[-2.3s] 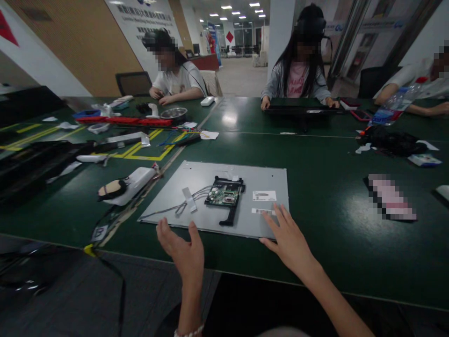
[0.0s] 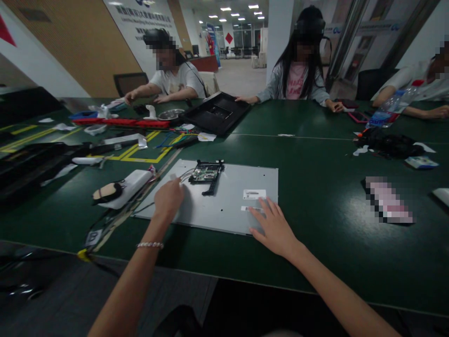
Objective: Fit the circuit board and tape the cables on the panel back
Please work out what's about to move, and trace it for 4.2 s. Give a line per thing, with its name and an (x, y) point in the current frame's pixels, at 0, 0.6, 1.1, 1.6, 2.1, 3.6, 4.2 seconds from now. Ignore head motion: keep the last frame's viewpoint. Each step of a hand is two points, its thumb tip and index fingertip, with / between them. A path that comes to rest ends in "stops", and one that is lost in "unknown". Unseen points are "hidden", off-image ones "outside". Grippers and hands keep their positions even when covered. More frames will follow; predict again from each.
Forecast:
grey metal display panel: (213, 198) (213, 198) (213, 198) (218, 204) (236, 211) (285, 217) (285, 220)
circuit board in black bracket with cables: (206, 174) (206, 174) (206, 174) (206, 174) (206, 174) (268, 191) (284, 204)
long grey tape strip: (173, 178) (196, 151) (197, 155) stops
left hand: (181, 187)/(180, 183) (192, 157)/(196, 155) (180, 166)/(174, 163) (172, 171)/(173, 172) (182, 179)/(180, 175) (259, 204)/(260, 172) (273, 218)/(275, 184)
right hand: (251, 230)/(251, 209) (251, 230)/(250, 209) (253, 232)/(251, 210) (278, 209)/(282, 194) (313, 209)/(311, 194) (347, 223)/(351, 208) (346, 223)/(350, 208)

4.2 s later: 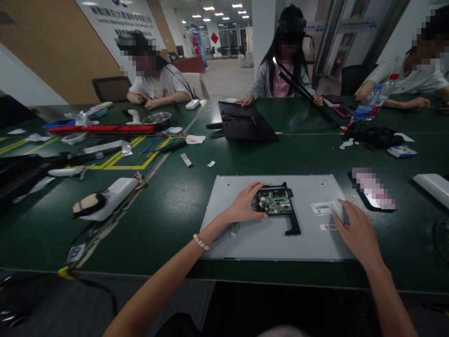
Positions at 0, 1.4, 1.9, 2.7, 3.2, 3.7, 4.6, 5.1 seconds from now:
long grey tape strip: (186, 160) (186, 160) (186, 160) (186, 160) (186, 160) (183, 156) (220, 187) (258, 219)
small white tape piece: (211, 164) (210, 164) (233, 171) (281, 187) stops
left hand: (264, 217)/(265, 183) (207, 166)/(213, 162) (217, 163)/(216, 163) (279, 192)/(279, 195) (266, 176)/(266, 173) (195, 165)/(193, 161) (229, 193)/(236, 186) (253, 237)/(265, 219)
right hand: (335, 216)/(338, 201) (335, 221)/(336, 207) (335, 221)/(336, 207) (336, 221)/(336, 207) (337, 221)/(337, 207) (336, 221)/(336, 208) (292, 222)/(287, 201) (260, 233)/(250, 223)

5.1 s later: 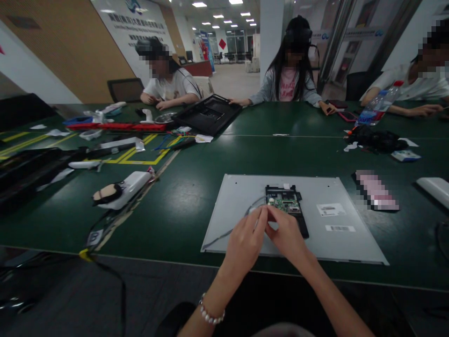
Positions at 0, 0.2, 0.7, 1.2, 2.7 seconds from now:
grey metal display panel: (286, 216) (286, 216) (286, 216) (286, 216) (277, 212)
long grey tape strip: (265, 210) (253, 216) (248, 212) (245, 208) (244, 209)
left hand: (260, 225)/(272, 208) (250, 221)/(256, 206) (238, 212)/(246, 207) (251, 219)/(255, 215) (365, 257)/(352, 220)
right hand: (266, 223)/(258, 213) (266, 222)/(258, 218) (261, 220)/(253, 218) (260, 224)/(254, 223) (356, 225)/(354, 210)

